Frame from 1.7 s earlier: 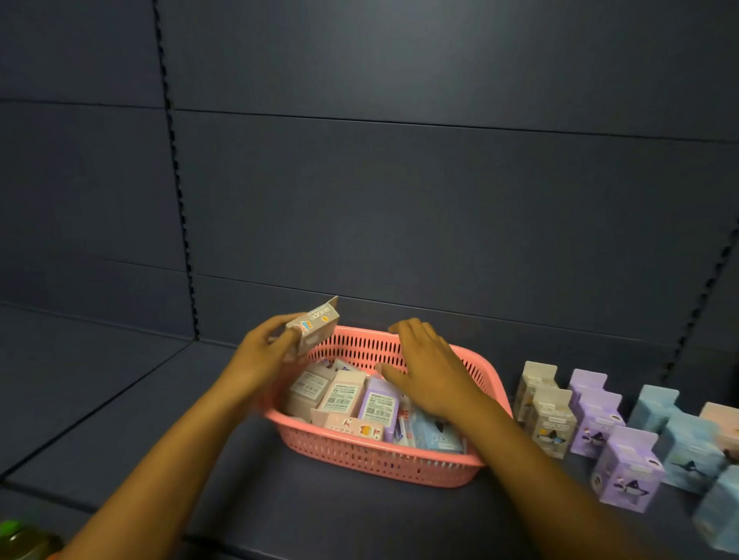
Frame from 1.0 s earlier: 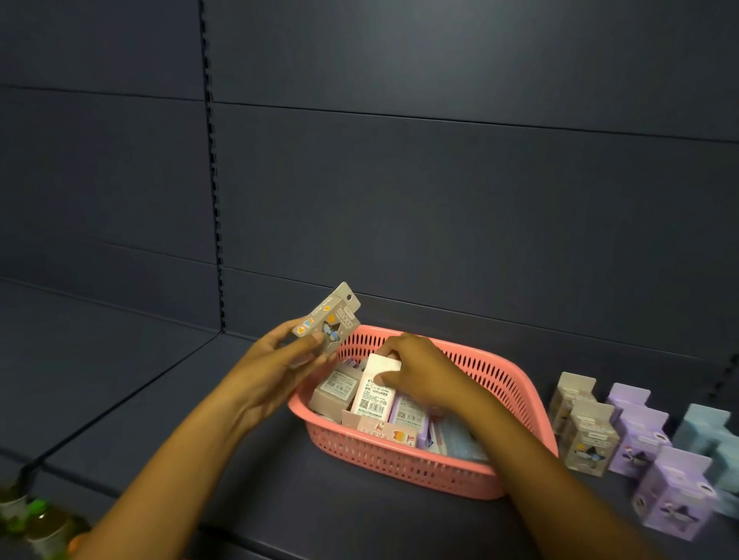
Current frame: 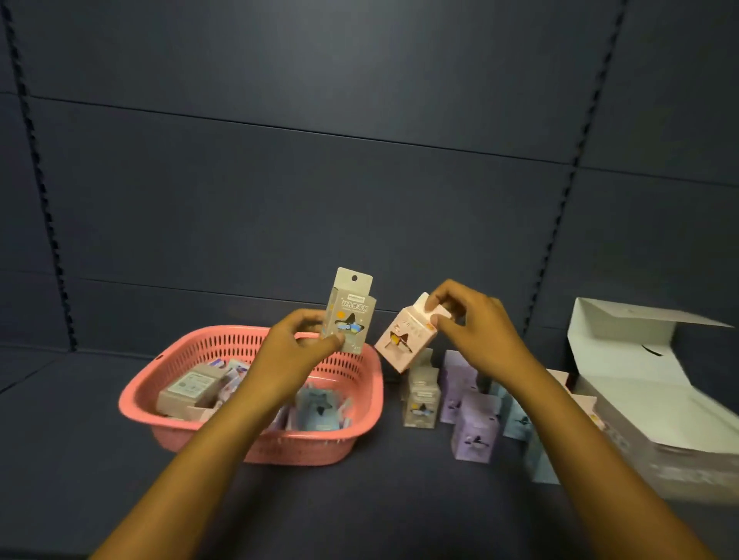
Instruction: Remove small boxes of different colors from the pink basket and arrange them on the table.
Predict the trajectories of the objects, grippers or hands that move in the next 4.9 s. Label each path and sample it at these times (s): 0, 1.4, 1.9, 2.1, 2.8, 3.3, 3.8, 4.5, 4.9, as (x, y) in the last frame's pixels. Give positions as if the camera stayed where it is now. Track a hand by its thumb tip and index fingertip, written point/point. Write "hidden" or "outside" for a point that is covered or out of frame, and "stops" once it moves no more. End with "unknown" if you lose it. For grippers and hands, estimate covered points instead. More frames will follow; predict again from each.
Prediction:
beige small box: (348, 315) (443, 423) (440, 422) stops
pink small box: (408, 335) (573, 381) (636, 421) (621, 444) (605, 449) stops
beige small box: (191, 391) (191, 391) (191, 391) (191, 391) (191, 391) (191, 391) (200, 387) (214, 382) (206, 359)
left hand: (343, 334)/(334, 317) (464, 419)/(445, 379) (524, 392)/(498, 354) (526, 401)/(500, 358) (489, 395)/(465, 355) (368, 380)/(345, 341) (237, 373)/(221, 337) (218, 380)/(203, 367) (210, 376)/(211, 329)
right hand: (437, 315)/(432, 310) (581, 354)/(582, 347) (638, 386)/(640, 381) (620, 413)/(624, 409) (574, 390)/(577, 354) (440, 367)/(450, 313) (325, 356)/(338, 307) (275, 361)/(291, 328) (270, 360)/(285, 329)

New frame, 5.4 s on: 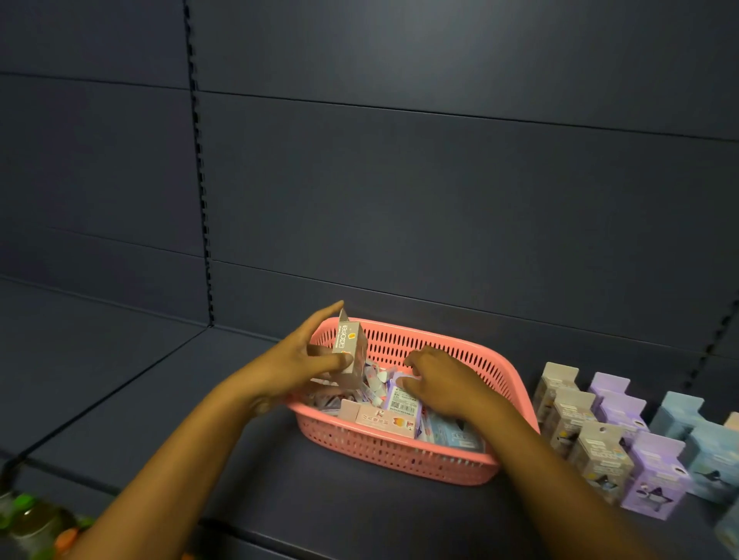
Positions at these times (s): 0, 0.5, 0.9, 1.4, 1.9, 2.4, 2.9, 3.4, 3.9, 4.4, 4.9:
beige small box: (349, 351) (348, 338) (393, 324) (520, 346) (628, 464) (628, 523) (616, 521) stops
purple small box: (403, 401) (405, 386) (448, 377) (608, 373) (735, 466) outside (737, 527) (702, 538) (702, 520) stops
left hand: (351, 360)/(350, 303) (355, 343)/(348, 298) (396, 328)/(388, 280) (524, 359)/(518, 290) (630, 496)/(627, 410) (635, 557)/(627, 474) (653, 534)/(638, 447) (609, 463)/(567, 396) (542, 442)/(511, 383) (430, 393)/(414, 351) (450, 411)/(474, 388)
right hand: (399, 376)/(405, 362) (411, 356)/(416, 355) (466, 346)/(477, 344) (642, 340)/(642, 330) outside outside outside/(734, 467) (714, 491)/(700, 480) (681, 459)/(669, 418) (535, 406)/(541, 354) (511, 387)/(523, 344)

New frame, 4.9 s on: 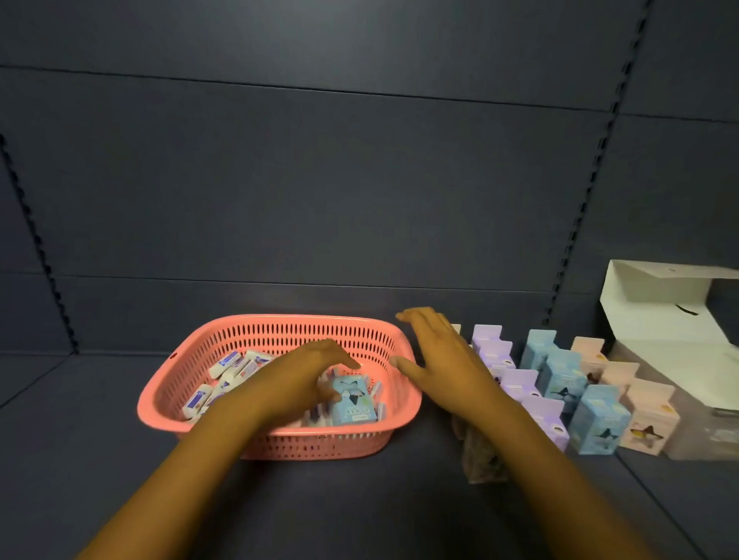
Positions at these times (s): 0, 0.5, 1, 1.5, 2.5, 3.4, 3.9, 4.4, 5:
blue small box: (352, 400) (351, 402) (326, 355) (235, 340) (262, 312) (550, 366) (624, 443) (607, 450) (601, 441)
pink small box: (273, 416) (273, 416) (273, 416) (263, 415) (339, 347) (661, 370) outside (731, 421) (680, 458)
left hand: (339, 390)/(360, 362) (346, 410)/(375, 385) (321, 371)/(315, 346) (234, 346)/(215, 338) (258, 318)/(238, 289) (601, 389)/(567, 347) (682, 467)/(658, 412) (672, 471)/(628, 403) (625, 410)/(581, 357)
right hand: (389, 354)/(398, 311) (400, 347)/(411, 310) (376, 335)/(384, 300) (281, 409)/(277, 387) (355, 367)/(343, 297) (685, 392)/(704, 332) outside outside (714, 480)/(722, 428)

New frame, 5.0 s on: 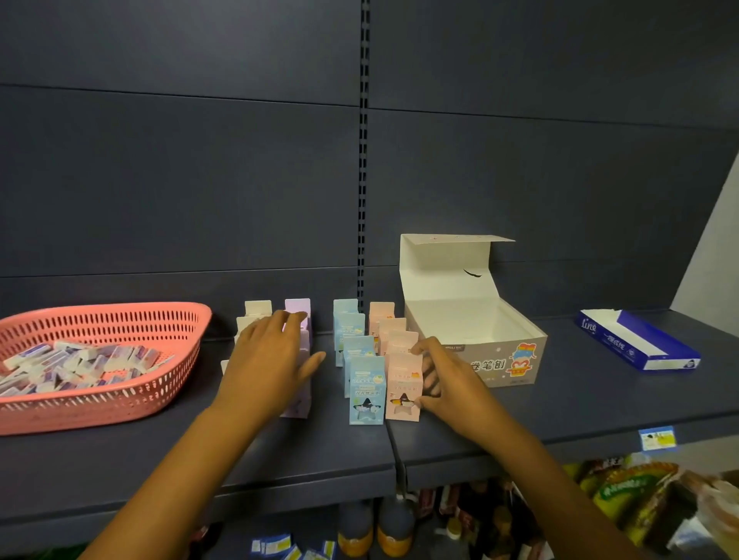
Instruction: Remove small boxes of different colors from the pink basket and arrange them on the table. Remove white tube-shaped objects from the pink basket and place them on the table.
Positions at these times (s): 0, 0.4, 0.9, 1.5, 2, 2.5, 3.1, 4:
bunch of white tubes with blue labels: hidden hidden hidden hidden hidden hidden (73, 356) (76, 329)
left hand: (324, 347)/(303, 309) (290, 352)/(272, 313) (179, 352)/(159, 315) (27, 354)/(8, 326) (71, 367)/(51, 358) (86, 379)/(74, 374) (76, 378)/(74, 359) (82, 343)/(83, 327)
right hand: (413, 398)/(411, 355) (401, 361)/(411, 325) (271, 344)/(293, 295) (109, 336)/(133, 293) (74, 333)/(102, 297) (80, 326)/(105, 293) (90, 320)/(106, 292) (138, 343)/(102, 321)

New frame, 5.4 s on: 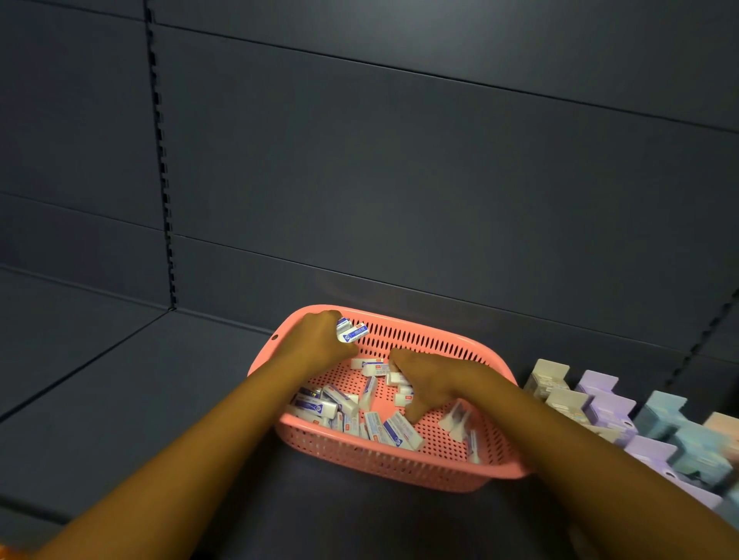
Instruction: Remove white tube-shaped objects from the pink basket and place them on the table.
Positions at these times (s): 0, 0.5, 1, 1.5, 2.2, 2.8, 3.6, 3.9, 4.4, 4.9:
bunch of white tubes with blue labels: (351, 331) (351, 327) (432, 311) outside outside outside outside outside outside outside
bunch of white tubes: (401, 387) (409, 385) (539, 364) outside outside outside outside outside outside outside
left hand: (356, 343)/(347, 331) (356, 340)/(348, 331) (435, 326)/(427, 319) outside outside outside outside outside outside outside
right hand: (406, 418)/(393, 374) (406, 410)/(399, 386) (518, 384)/(531, 371) outside outside outside outside outside outside outside

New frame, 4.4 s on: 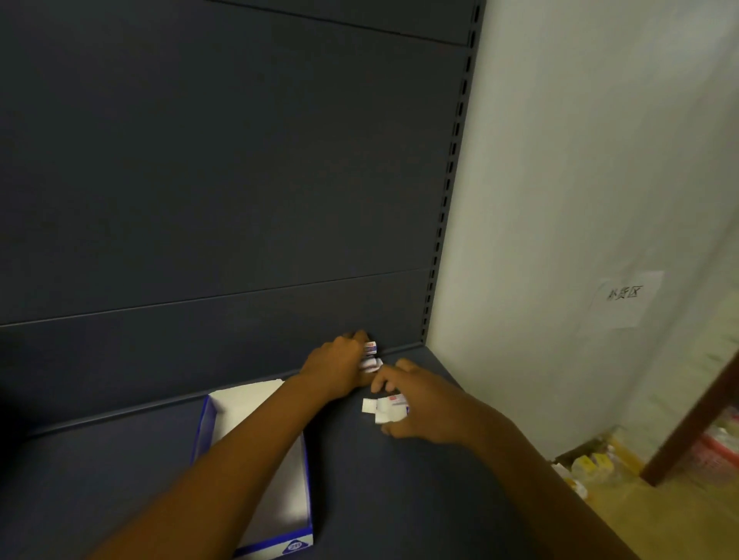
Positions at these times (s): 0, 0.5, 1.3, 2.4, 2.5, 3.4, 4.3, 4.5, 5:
left hand: (378, 374)/(365, 344) (355, 376)/(355, 340) (175, 410)/(137, 331) unknown
right hand: (380, 430)/(372, 388) (373, 440)/(376, 374) (214, 437)/(261, 339) unknown

